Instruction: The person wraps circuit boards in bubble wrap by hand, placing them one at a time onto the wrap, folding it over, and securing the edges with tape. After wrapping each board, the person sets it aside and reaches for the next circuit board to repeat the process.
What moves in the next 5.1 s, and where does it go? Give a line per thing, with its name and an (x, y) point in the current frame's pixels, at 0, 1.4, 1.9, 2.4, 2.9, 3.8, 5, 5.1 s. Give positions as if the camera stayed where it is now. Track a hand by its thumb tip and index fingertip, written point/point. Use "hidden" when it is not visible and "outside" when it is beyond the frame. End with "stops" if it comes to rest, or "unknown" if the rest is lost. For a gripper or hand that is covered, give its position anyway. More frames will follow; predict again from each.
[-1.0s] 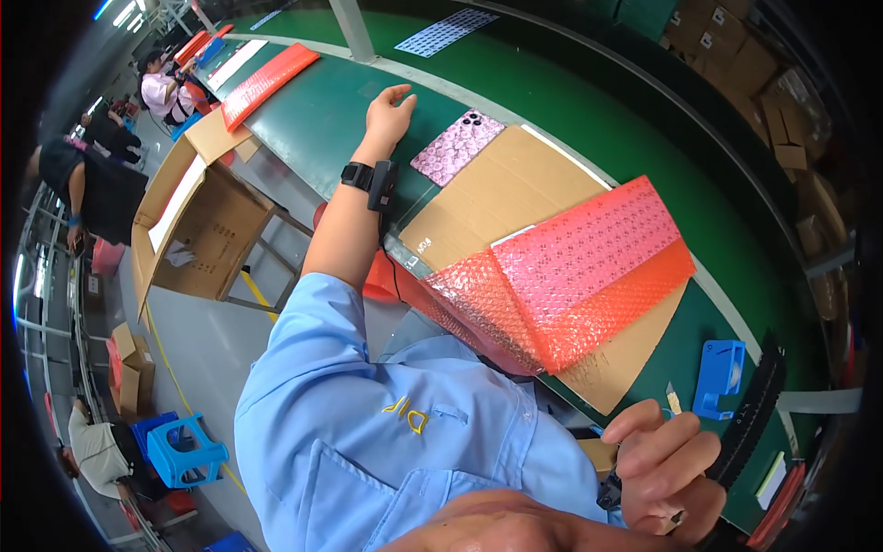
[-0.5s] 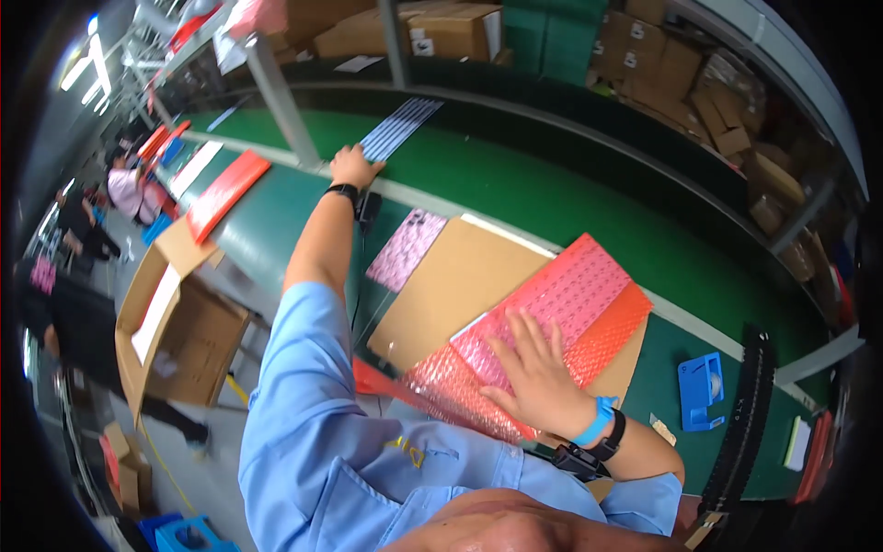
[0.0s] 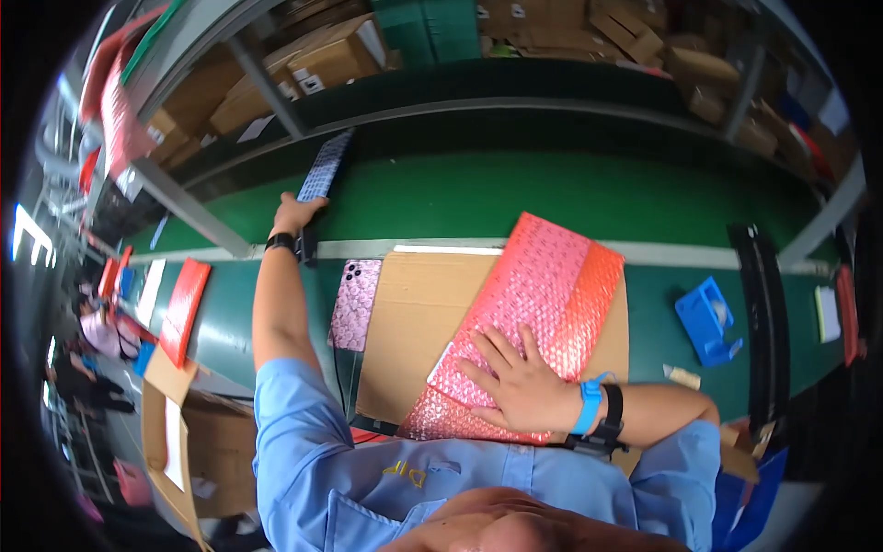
light blue circuit board: (324, 167) (496, 343) (523, 316) (519, 314) (475, 454) (513, 455) (514, 491) (582, 410)
red bubble wrap bundle of boards: hidden (538, 388) (562, 348) (563, 350) (477, 425) (500, 415) (507, 447) (525, 427)
left hand: (320, 202)/(285, 193) (450, 382)/(439, 358) (455, 381)/(444, 363) (457, 381)/(437, 354) (372, 444)/(352, 429) (365, 451)/(347, 439) (387, 452)/(372, 426) (400, 467)/(392, 446)

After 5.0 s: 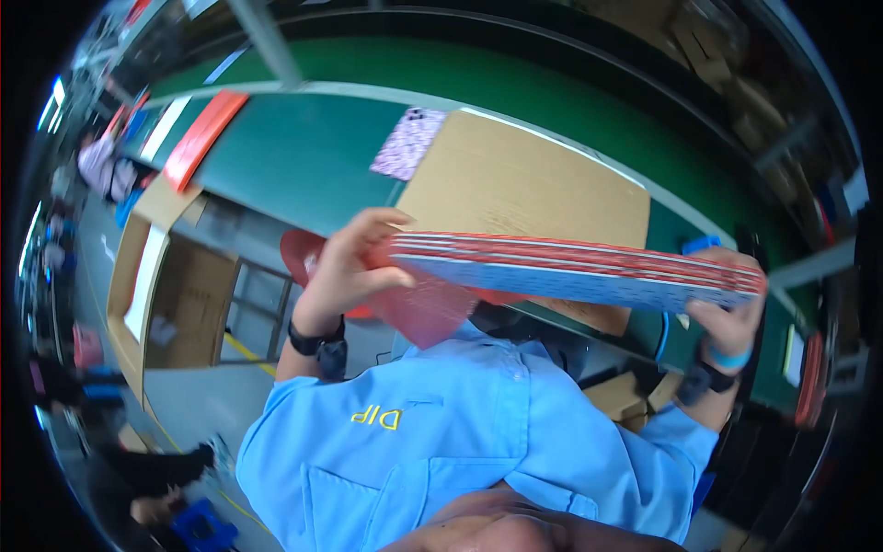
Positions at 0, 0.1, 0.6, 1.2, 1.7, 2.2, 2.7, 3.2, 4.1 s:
light blue circuit board: (573, 287) (611, 266) (658, 145) (542, 202) (544, 204) (546, 206) (564, 232) (530, 246) (518, 248)
red bubble wrap bundle of boards: (559, 258) (585, 235) (592, 185) (533, 232) (534, 235) (550, 235) (559, 254) (529, 264) (521, 259)
left hand: (410, 270)/(403, 239) (412, 298)/(409, 274) (411, 314)/(415, 308) (428, 337)/(437, 330) (422, 343)/(427, 334) (489, 267)/(469, 232) (493, 266)/(473, 251) (473, 274)/(463, 248) (391, 295)/(384, 270)
right hand: (688, 307)/(700, 258) (733, 284)/(749, 232) (695, 141)/(696, 115) (496, 260)/(513, 225) (495, 253)/(510, 217) (511, 250)/(486, 209) (526, 261)/(514, 222) (526, 276)/(535, 207) (607, 236)/(600, 216)

